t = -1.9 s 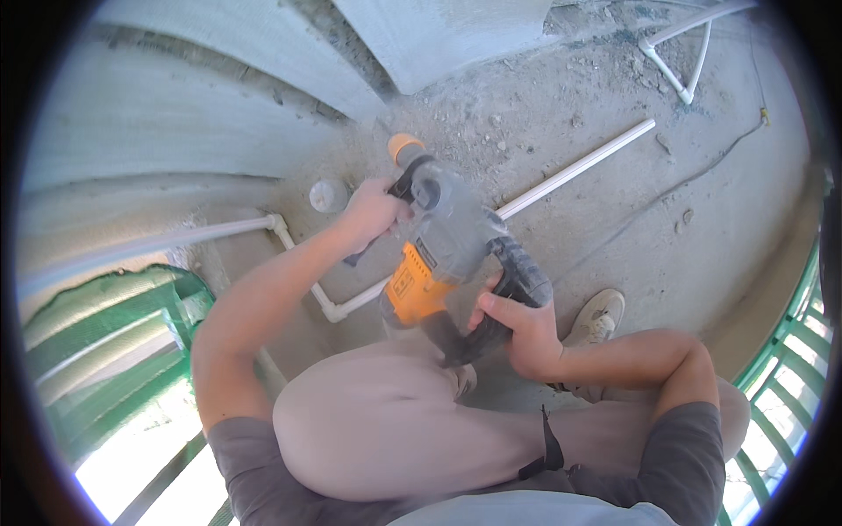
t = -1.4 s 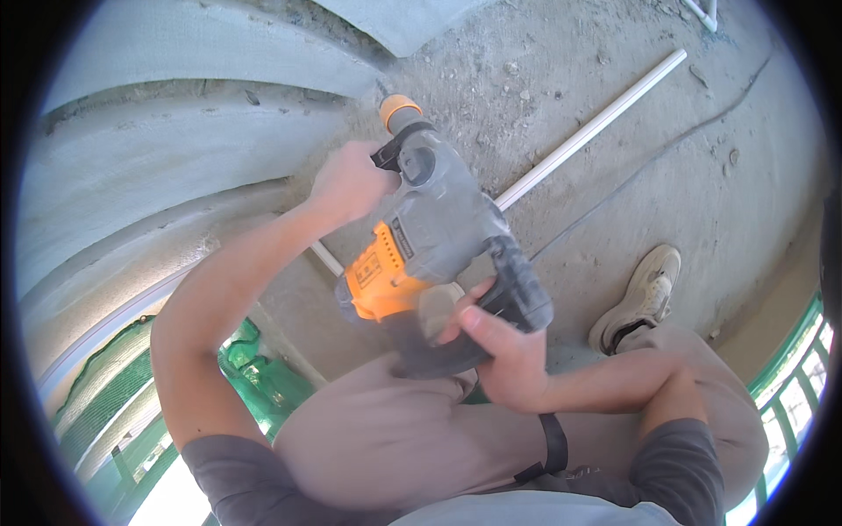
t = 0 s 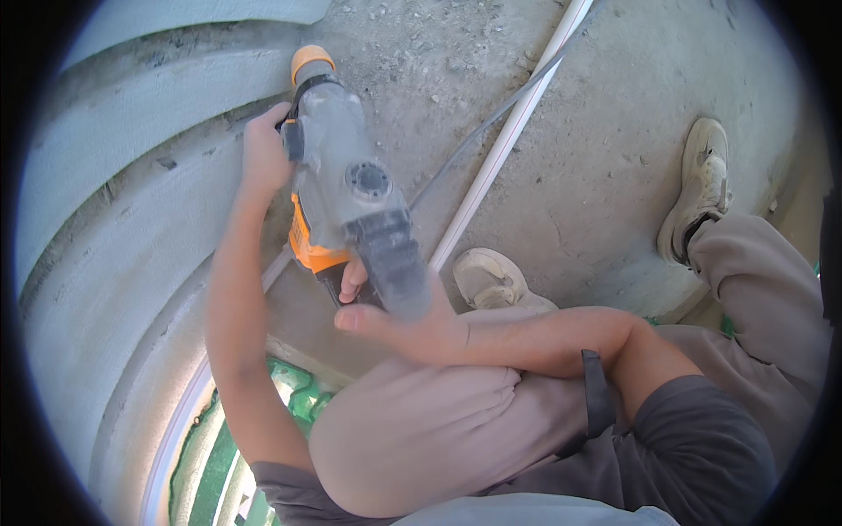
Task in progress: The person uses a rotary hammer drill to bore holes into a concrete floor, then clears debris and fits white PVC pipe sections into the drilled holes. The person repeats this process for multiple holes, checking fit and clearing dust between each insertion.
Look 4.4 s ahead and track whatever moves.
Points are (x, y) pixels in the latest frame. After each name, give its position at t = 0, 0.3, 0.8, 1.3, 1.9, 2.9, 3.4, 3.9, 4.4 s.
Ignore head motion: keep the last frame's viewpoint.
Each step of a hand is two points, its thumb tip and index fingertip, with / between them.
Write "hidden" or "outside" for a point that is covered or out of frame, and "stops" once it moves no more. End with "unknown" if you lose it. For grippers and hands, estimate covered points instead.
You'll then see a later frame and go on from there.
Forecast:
gray and orange rotary hammer drill: (342, 191) (362, 190) (386, 190) (383, 187) (334, 173) hidden (789, 142) (783, 135) hidden
left hand: (301, 132)/(299, 117) (320, 127)/(310, 121) (344, 131)/(325, 128) (354, 114)/(336, 109) (298, 126)/(292, 108) (540, 165)/(525, 116) (329, 90)/(317, 76) (348, 75)/(339, 77) (330, 48)/(303, 45)
right hand: (343, 321)/(353, 285) (391, 282)/(402, 255) (430, 302)/(429, 270) (458, 291)/(461, 245) (336, 312)/(354, 294) unknown

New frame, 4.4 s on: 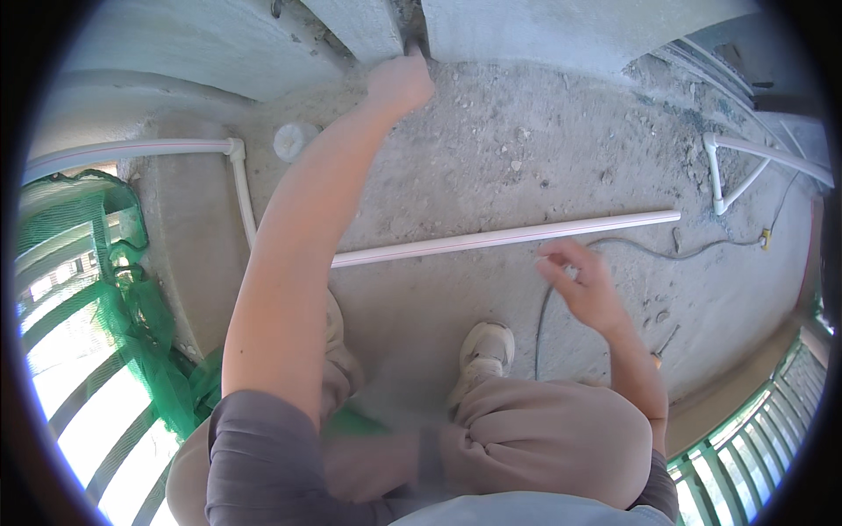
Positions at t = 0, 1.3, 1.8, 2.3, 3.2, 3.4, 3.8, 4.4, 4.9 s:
gray and orange rotary hammer drill: (657, 360) (657, 360) (655, 438) (674, 341) (545, 172) (525, 178) (537, 199) (484, 153) (486, 96)
left hand: (418, 78)/(412, 53) (595, 323)/(596, 316) (596, 327)/(597, 319) (627, 284)/(619, 271) (483, 135)/(466, 135) (464, 134)/(450, 135) (476, 155)/(463, 151) (439, 122)/(438, 110) (446, 90)/(449, 88)
right hand: (551, 266)/(552, 258) (603, 415)/(600, 410) (632, 451)/(636, 441) (679, 421)/(700, 378) (600, 205)/(601, 203) (573, 220)/(575, 217) (584, 258)/(589, 238) (508, 241)/(524, 214) (411, 120)/(458, 97)

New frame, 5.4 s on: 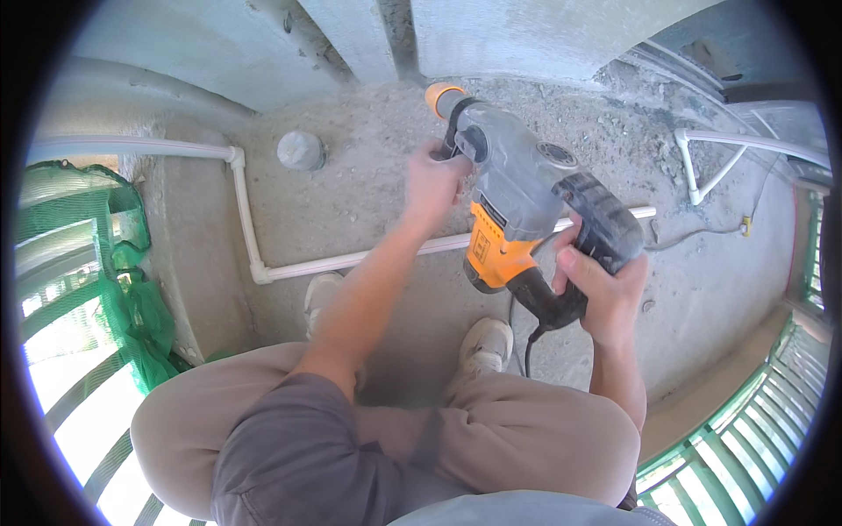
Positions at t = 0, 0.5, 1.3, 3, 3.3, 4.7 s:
gray and orange rotary hammer drill: (524, 191) (519, 155) (657, 352) (599, 386) stops
white PVC pipe assembly with elbows: (688, 167) (688, 167) (688, 167) hidden (634, 163) (560, 167)
left hand: (467, 165)/(457, 159) (458, 151)/(440, 149) (591, 325)/(603, 283) (444, 121)/(431, 100) (452, 160)/(449, 121) (500, 164)/(507, 131)
right hand: (566, 250)/(572, 223) (571, 210)/(571, 201) (635, 404)/(633, 384) unknown

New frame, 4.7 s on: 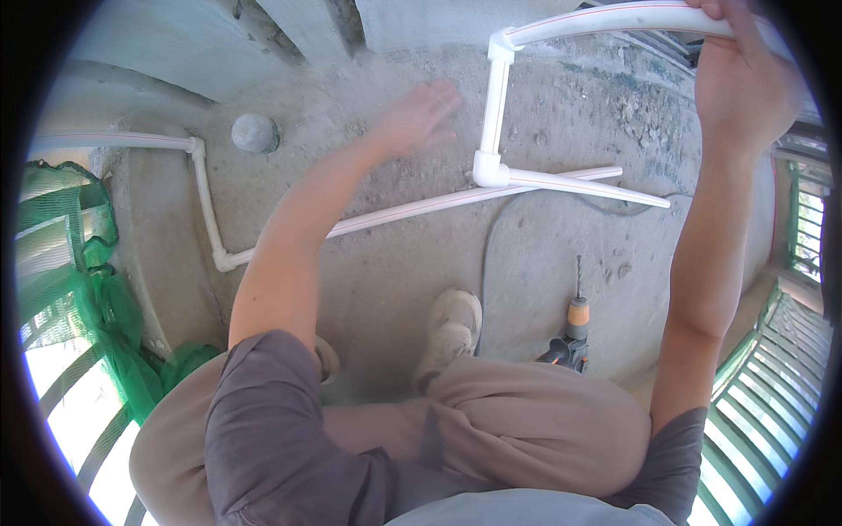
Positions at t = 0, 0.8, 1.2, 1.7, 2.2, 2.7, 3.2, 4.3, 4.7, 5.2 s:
white PVC pipe assembly with elbows: (495, 108) (367, 103) (365, 92) (368, 84) (369, 97) (365, 86) (360, 74) (360, 70) (344, 76) (333, 78)
left hand: (453, 132)/(459, 99) (391, 124)/(364, 108) (381, 112)/(358, 92) (378, 101)/(358, 83) (358, 47)/(335, 13) (312, 6)/outside outside unknown

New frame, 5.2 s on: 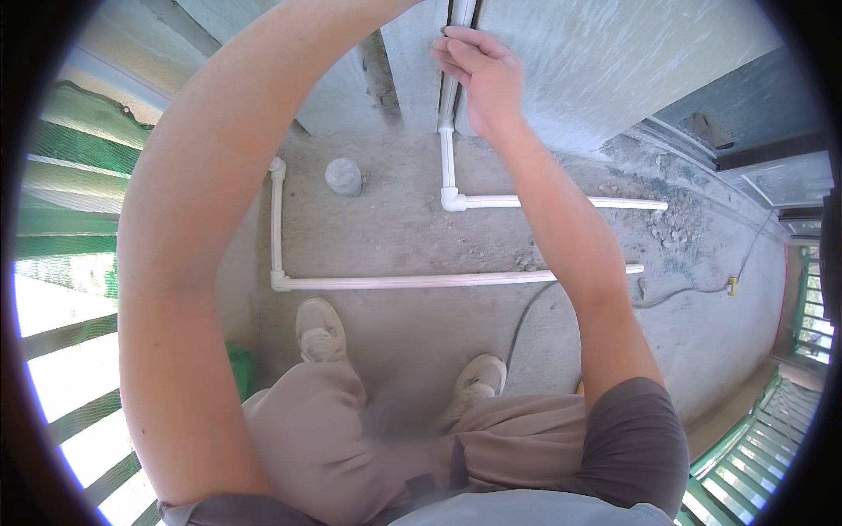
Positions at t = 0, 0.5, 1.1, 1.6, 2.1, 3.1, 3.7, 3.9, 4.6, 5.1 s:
gray and orange rotary hammer drill: (585, 398) (585, 398) (585, 398) (585, 398) (585, 398) (585, 398) (585, 398) (585, 398) (585, 398) (573, 424)
white PVC pipe assembly with elbows: (447, 162) (451, 162) (452, 163) (459, 165) (455, 166) (456, 169) (523, 232) (585, 238) (648, 212) (645, 213)
right hand: (458, 42)/(449, 32) (466, 42)/(444, 38) (459, 70)/(450, 66) (472, 213)/(465, 197) (473, 207)/(468, 191) (475, 203)/(473, 194) (571, 274)/(568, 266) (620, 286)/(617, 277) (648, 259)/(657, 246) (578, 427)/(583, 436)

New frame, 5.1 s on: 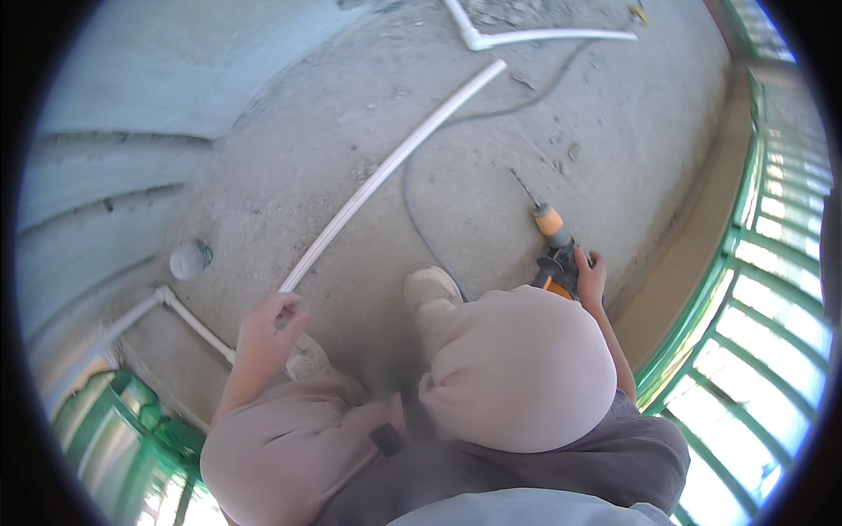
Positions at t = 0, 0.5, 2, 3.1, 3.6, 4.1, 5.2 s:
gray and orange rotary hammer drill: (559, 267) (567, 250) (215, 247) (233, 255) (214, 274) (197, 292) (165, 273)
left hand: (308, 321)/(301, 303) (314, 332)/(308, 317) (253, 198)/(273, 215) (247, 224)/(252, 223) (232, 233)/(228, 235) (241, 227)/(228, 213) (227, 198)/(228, 187)
right hand: (580, 254)/(595, 256) (582, 325)/(590, 329) (364, 173)/(363, 161) (323, 250)/(331, 229) (282, 277)/(287, 255) (229, 377)/(225, 340) (158, 326)/(169, 304)

